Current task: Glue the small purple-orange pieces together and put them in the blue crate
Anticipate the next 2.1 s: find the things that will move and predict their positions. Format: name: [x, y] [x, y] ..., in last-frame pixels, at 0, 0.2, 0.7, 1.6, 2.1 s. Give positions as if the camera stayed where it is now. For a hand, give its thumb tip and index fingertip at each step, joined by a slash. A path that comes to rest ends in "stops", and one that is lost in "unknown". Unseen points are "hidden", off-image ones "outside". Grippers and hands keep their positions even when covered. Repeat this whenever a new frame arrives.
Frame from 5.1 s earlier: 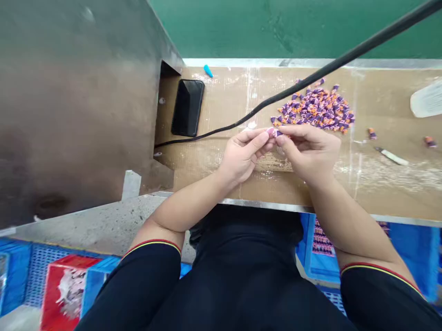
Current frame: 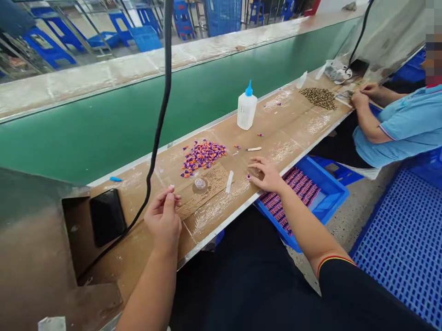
left hand: [175, 193]/[172, 190] [176, 193]/[173, 189] [179, 193]/[177, 188] [197, 197]/[197, 189] [125, 209]/[113, 201]
right hand: [249, 178]/[246, 170] [263, 168]/[263, 167] [312, 219]/[310, 219] unknown

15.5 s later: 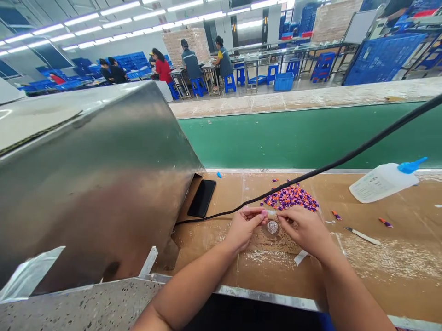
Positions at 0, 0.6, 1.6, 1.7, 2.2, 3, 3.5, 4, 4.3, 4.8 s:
small purple-orange piece: [277, 213] [266, 215] [264, 220] [264, 219] [265, 216] [337, 246] [339, 250] [345, 245] hidden hidden
left hand: [271, 213]/[266, 212] [260, 212]/[262, 216] [262, 219]/[266, 220] [262, 219]/[267, 219] [263, 224]/[267, 216] [262, 226]/[269, 225] [263, 225]/[269, 224] [264, 222]/[265, 218] [267, 224]/[267, 219] [269, 226]/[270, 222]
right hand: [282, 212]/[277, 215] [269, 217]/[264, 217] [266, 221]/[263, 221] [267, 220]/[262, 220] [268, 220]/[264, 218] [343, 247]/[337, 252] [344, 255]/[336, 242] [348, 249]/[347, 246] outside outside

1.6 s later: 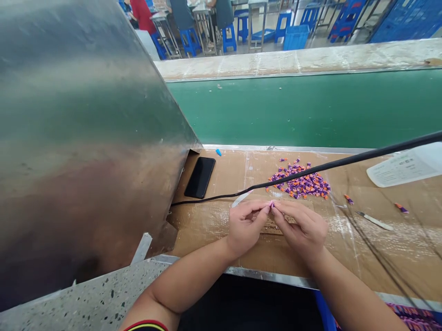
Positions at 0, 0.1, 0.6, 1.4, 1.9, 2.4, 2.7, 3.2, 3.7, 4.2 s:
small purple-orange piece: [272, 207] [272, 206] [274, 204] [346, 232] [345, 234] [351, 229] hidden hidden hidden hidden
left hand: [270, 206]/[274, 206] [270, 207]/[274, 205] [270, 211]/[278, 204] [270, 214]/[277, 212] [271, 213]/[277, 211] [271, 209]/[271, 203] [275, 211]/[274, 205] [277, 214]/[277, 208] stops
right hand: [275, 208]/[272, 209] [276, 207]/[271, 208] [277, 207]/[274, 207] [353, 233]/[344, 238] [349, 239]/[342, 226] [355, 233]/[353, 230] outside outside outside outside

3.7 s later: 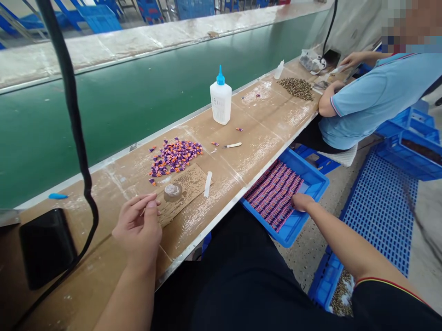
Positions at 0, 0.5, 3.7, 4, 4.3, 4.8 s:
small purple-orange piece: hidden hidden [168, 186] [171, 188] [157, 182] [154, 181]
small pink piece: hidden hidden hidden outside [142, 240] [137, 193]
right hand: [290, 208]/[293, 206] [289, 207]/[291, 205] [168, 186]/[173, 187] [171, 186]/[170, 190] [160, 180]/[158, 183] [155, 180]/[157, 183]

